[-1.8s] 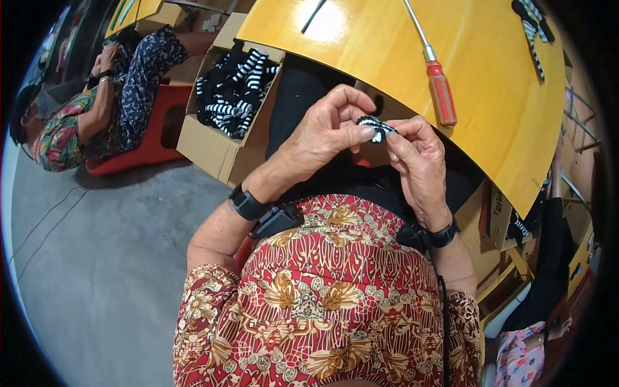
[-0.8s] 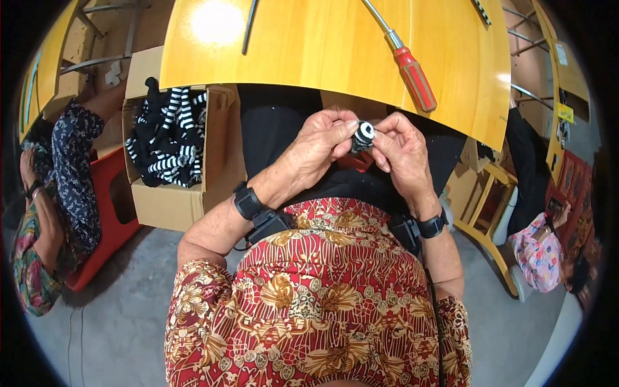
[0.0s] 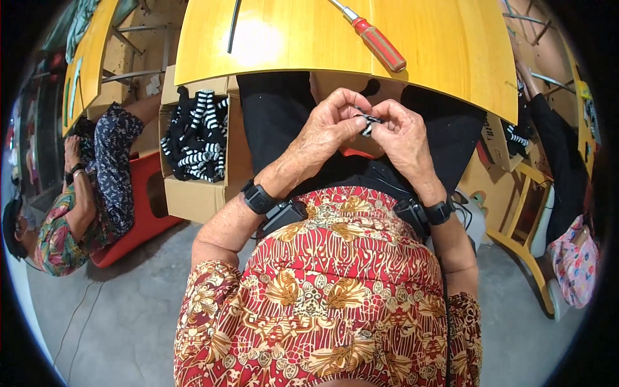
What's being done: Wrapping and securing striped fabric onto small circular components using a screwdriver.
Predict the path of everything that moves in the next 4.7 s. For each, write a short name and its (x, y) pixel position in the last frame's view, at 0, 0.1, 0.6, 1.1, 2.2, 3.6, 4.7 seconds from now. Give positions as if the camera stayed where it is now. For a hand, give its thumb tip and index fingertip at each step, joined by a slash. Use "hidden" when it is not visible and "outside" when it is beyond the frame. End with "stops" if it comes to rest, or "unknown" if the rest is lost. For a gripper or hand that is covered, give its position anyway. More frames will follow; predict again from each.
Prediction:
black-and-white striped knit tube: (368, 124) (362, 121) (354, 109) (360, 109) (360, 107) (359, 108) (367, 103)
left hand: (368, 124)/(367, 107) (366, 126)/(364, 108) (352, 104)/(355, 104) (357, 101)/(354, 102) (355, 97)/(354, 102) (357, 103)/(352, 98) (358, 95)/(355, 92)
right hand: (374, 125)/(372, 121) (375, 122)/(373, 117) (366, 106)/(365, 105) (370, 106)/(370, 106) (380, 102)/(378, 99) (374, 111)/(369, 102) (372, 99)/(374, 102)

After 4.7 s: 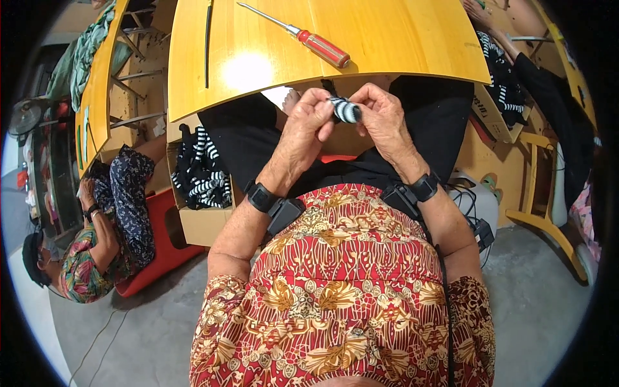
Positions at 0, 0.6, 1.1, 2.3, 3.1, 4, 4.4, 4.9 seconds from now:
black-and-white striped knit tube: (344, 109) (341, 111) (336, 109) (338, 109) (340, 106) (351, 115) (331, 111) (352, 112)
left hand: (332, 103)/(330, 101) (337, 108)/(333, 107) (330, 103)/(326, 101) (325, 105)/(323, 104) (326, 102)/(325, 101) (340, 112)/(340, 109) (329, 98)/(325, 101) (341, 107)/(338, 106)

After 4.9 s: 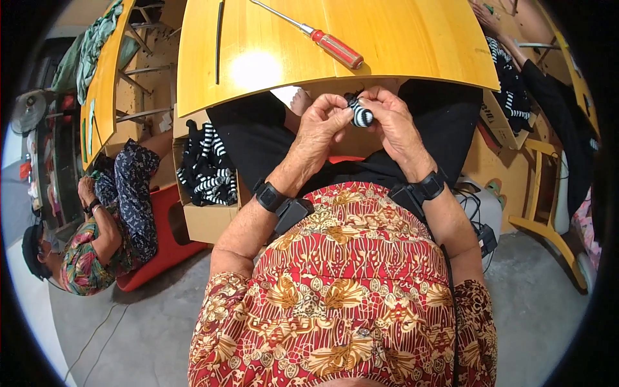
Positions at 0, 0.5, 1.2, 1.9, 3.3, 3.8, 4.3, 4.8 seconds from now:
black-and-white striped knit tube: (360, 113) (356, 112) (345, 109) (339, 111) (369, 128) (341, 109) (350, 103) (364, 106)
left hand: (349, 109)/(346, 107) (345, 110)/(347, 107) (340, 109)/(342, 108) (334, 110)/(333, 102) (358, 120)/(359, 115) (337, 101)/(340, 101) (343, 99)/(345, 97) (360, 113)/(359, 96)
right hand: (363, 97)/(360, 99) (361, 98)/(359, 100) (362, 103)/(359, 100) (355, 111)/(357, 112) (367, 104)/(368, 104) (356, 110)/(355, 114) (358, 98)/(363, 104) (360, 102)/(363, 100)

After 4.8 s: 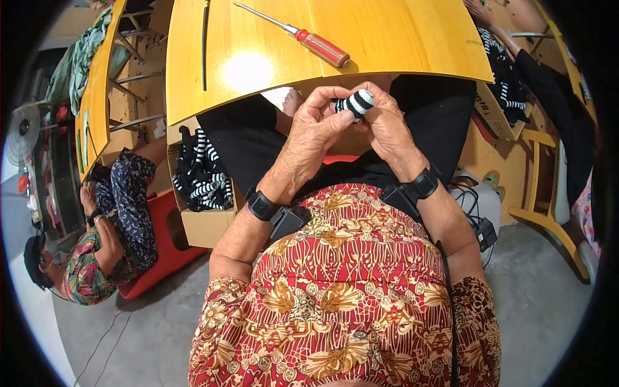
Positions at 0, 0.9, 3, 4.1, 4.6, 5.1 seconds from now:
black-and-white striped knit tube: (355, 104) (346, 118) (277, 110) (278, 129) (283, 132) (284, 132)
red-handled screwdriver: (291, 30) (291, 30) (357, 99) (398, 124) (397, 97) (408, 132)
left hand: (351, 112)/(349, 95) (334, 112)/(342, 109) (285, 114)/(293, 98) (258, 117)/(299, 123) (268, 122)/(314, 128) (265, 120)/(309, 127)
right hand: (351, 101)/(354, 99) (348, 120)/(349, 106) (415, 130)/(391, 94) (474, 153)/(443, 121) (457, 143)/(440, 107) (477, 164)/(453, 135)

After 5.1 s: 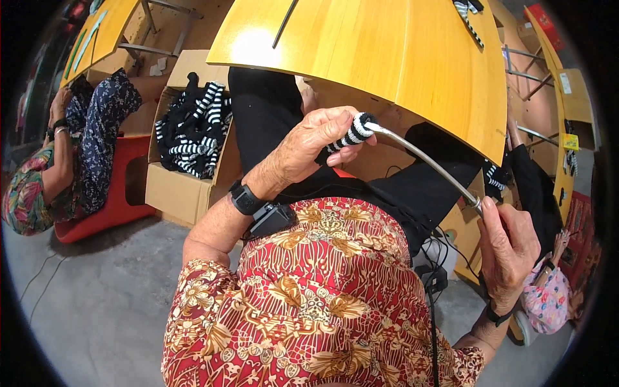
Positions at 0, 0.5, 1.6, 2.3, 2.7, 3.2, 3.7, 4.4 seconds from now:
black-and-white striped knit tube: (350, 134) (346, 127) (337, 141) (348, 138) (339, 114) (340, 115) (349, 108) (336, 86)
red-handled screwdriver: (458, 185) (440, 172) (438, 180) (407, 163) (439, 178) (441, 197) (425, 177) (426, 188)
left hand: (346, 114)/(369, 140) (341, 109)/(367, 138) (345, 123)/(348, 154) (339, 114)/(362, 144) (345, 124)/(352, 114) (356, 128)/(353, 105) (363, 127)/(361, 105) (322, 62)/(348, 71)
right hand: (486, 223)/(488, 200) (465, 210)/(467, 189) (467, 211)/(465, 188) (428, 210)/(427, 182) (453, 227)/(457, 198) (461, 237)/(465, 207) (445, 220)/(450, 194) (436, 237)/(441, 211)

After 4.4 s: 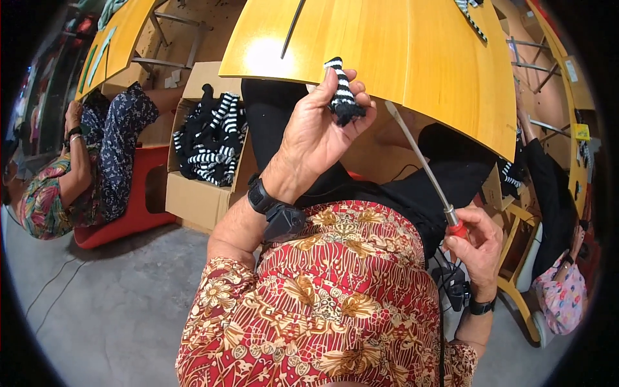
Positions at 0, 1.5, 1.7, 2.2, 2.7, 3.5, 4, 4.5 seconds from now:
black-and-white striped knit tube: (341, 92) (358, 88) (362, 89) (367, 68) (391, 36) (392, 22) (381, 24) outside
red-handled screwdriver: (437, 189) (410, 190) (415, 181) (415, 172) (418, 147) (418, 130) (408, 119) (425, 95)
left hand: (326, 70)/(352, 76) (343, 69)/(362, 75) (346, 67)/(364, 77) (358, 55)/(382, 58) (380, 29)/(410, 36) (386, 23)/(412, 39) (386, 23)/(403, 38) outside
right hand: (449, 238)/(453, 212) (433, 235)/(436, 209) (434, 228)/(437, 203) (430, 221)/(433, 196) (424, 200)/(427, 177) (421, 170)/(420, 154) (413, 158)/(411, 142) (434, 169)/(439, 136)

